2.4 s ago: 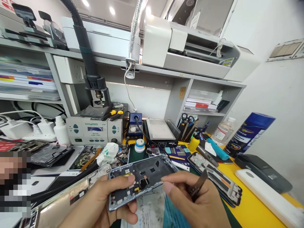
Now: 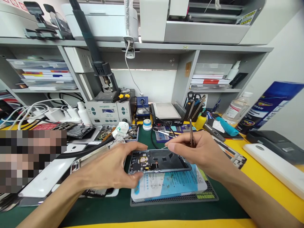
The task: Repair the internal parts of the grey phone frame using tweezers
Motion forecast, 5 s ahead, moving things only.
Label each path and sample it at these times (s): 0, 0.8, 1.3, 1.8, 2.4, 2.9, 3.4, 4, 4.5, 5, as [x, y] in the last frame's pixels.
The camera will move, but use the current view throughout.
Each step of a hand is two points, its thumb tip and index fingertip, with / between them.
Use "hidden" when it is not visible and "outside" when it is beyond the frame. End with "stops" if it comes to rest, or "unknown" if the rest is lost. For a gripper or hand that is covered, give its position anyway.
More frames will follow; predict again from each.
metal tweezers: [192, 136] [190, 151] [189, 158] [190, 169] [192, 174] [189, 173] [184, 171] [177, 161] [176, 158] [175, 156]
small thin silver button strip: [165, 148] [158, 158] [156, 159] [155, 160] [155, 162] [156, 164] [155, 165] [158, 172] [160, 175] [161, 174]
left hand: [141, 174]/[146, 147] [150, 157]/[155, 164] [146, 157]/[150, 165] [145, 159]/[149, 169] [148, 158]/[148, 172] [148, 157]/[145, 174] [152, 160]/[150, 173] [148, 169]/[152, 180] [148, 177]/[151, 190] [149, 180]/[149, 191]
right hand: [167, 144]/[166, 153] [162, 156]/[154, 160] [161, 159]/[154, 162] [164, 160]/[158, 161] [163, 162]/[159, 164] [162, 165]/[157, 164] [160, 164]/[157, 168] [162, 170]/[165, 178] [168, 175]/[169, 176] [168, 172]/[169, 177]

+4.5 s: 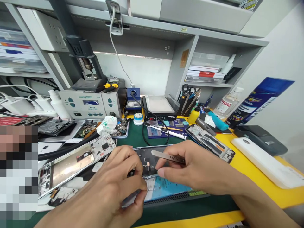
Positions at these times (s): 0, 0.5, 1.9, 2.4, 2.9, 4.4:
grey phone frame: [149, 161] [149, 161] [146, 159] [147, 159] hidden [143, 131]
metal tweezers: [169, 157] [169, 155] [179, 152] [182, 154] [183, 159] [172, 135]
small thin silver button strip: [152, 177] [152, 176] [153, 169] [151, 168] [151, 168] [146, 145]
left hand: [138, 181]/[141, 196] [139, 183]/[139, 196] [127, 171]/[137, 151] [128, 171]/[140, 144] unknown
right hand: [161, 176]/[161, 178] [160, 174]/[162, 179] [156, 164]/[168, 174] [155, 166]/[157, 169] [159, 170]/[155, 169] [150, 144]/[153, 151]

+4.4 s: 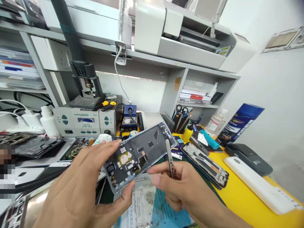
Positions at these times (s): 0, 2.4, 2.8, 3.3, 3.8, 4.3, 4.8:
grey phone frame: [140, 155] [143, 179] stops
metal tweezers: [171, 161] [178, 178] [172, 177] [161, 187] [161, 193] [158, 193] [158, 192]
small thin silver button strip: [144, 172] [149, 187] [148, 194] [147, 203] [148, 221] hidden hidden
right hand: [150, 174]/[150, 177] [145, 186]/[141, 192] [146, 184]/[142, 202] [154, 201]/[161, 214] [160, 214]/[174, 219] [162, 213]/[172, 219] [163, 214]/[171, 220]

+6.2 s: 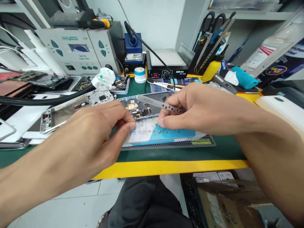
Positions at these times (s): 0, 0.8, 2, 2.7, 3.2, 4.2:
metal tweezers: [160, 104] [160, 105] [160, 105] [161, 103] [162, 105] [167, 92]
small thin silver button strip: hidden hidden [149, 124] [150, 124] [150, 127] [154, 113]
left hand: [131, 123]/[130, 133] [134, 124]/[132, 132] [139, 122]/[138, 131] [145, 123]/[138, 139] [147, 129]/[136, 140] [161, 97]/[150, 122]
right hand: [162, 124]/[177, 129] [162, 124]/[181, 127] [161, 121]/[168, 130] [157, 120]/[165, 128] [160, 126]/[166, 132] [161, 116]/[164, 121]

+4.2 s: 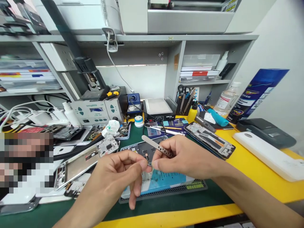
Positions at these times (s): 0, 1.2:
metal tweezers: [158, 146] [163, 138]
small thin silver button strip: [150, 165] [152, 154]
left hand: [153, 157]/[148, 172] [152, 148]/[151, 162]
right hand: [155, 167]/[158, 170] [154, 156]/[155, 162]

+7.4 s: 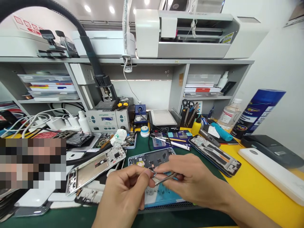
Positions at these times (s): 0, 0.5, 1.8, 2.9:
metal tweezers: [166, 179] [172, 169] [153, 197] [160, 204]
small thin silver button strip: [153, 174] [154, 174] [148, 178] [152, 182]
left hand: [154, 168]/[154, 182] [156, 172]/[150, 186] [136, 177]/[143, 155] [135, 178]/[144, 152]
right hand: [163, 173]/[155, 175] [160, 175]/[158, 179] [155, 179]/[152, 185] [163, 192]/[164, 199]

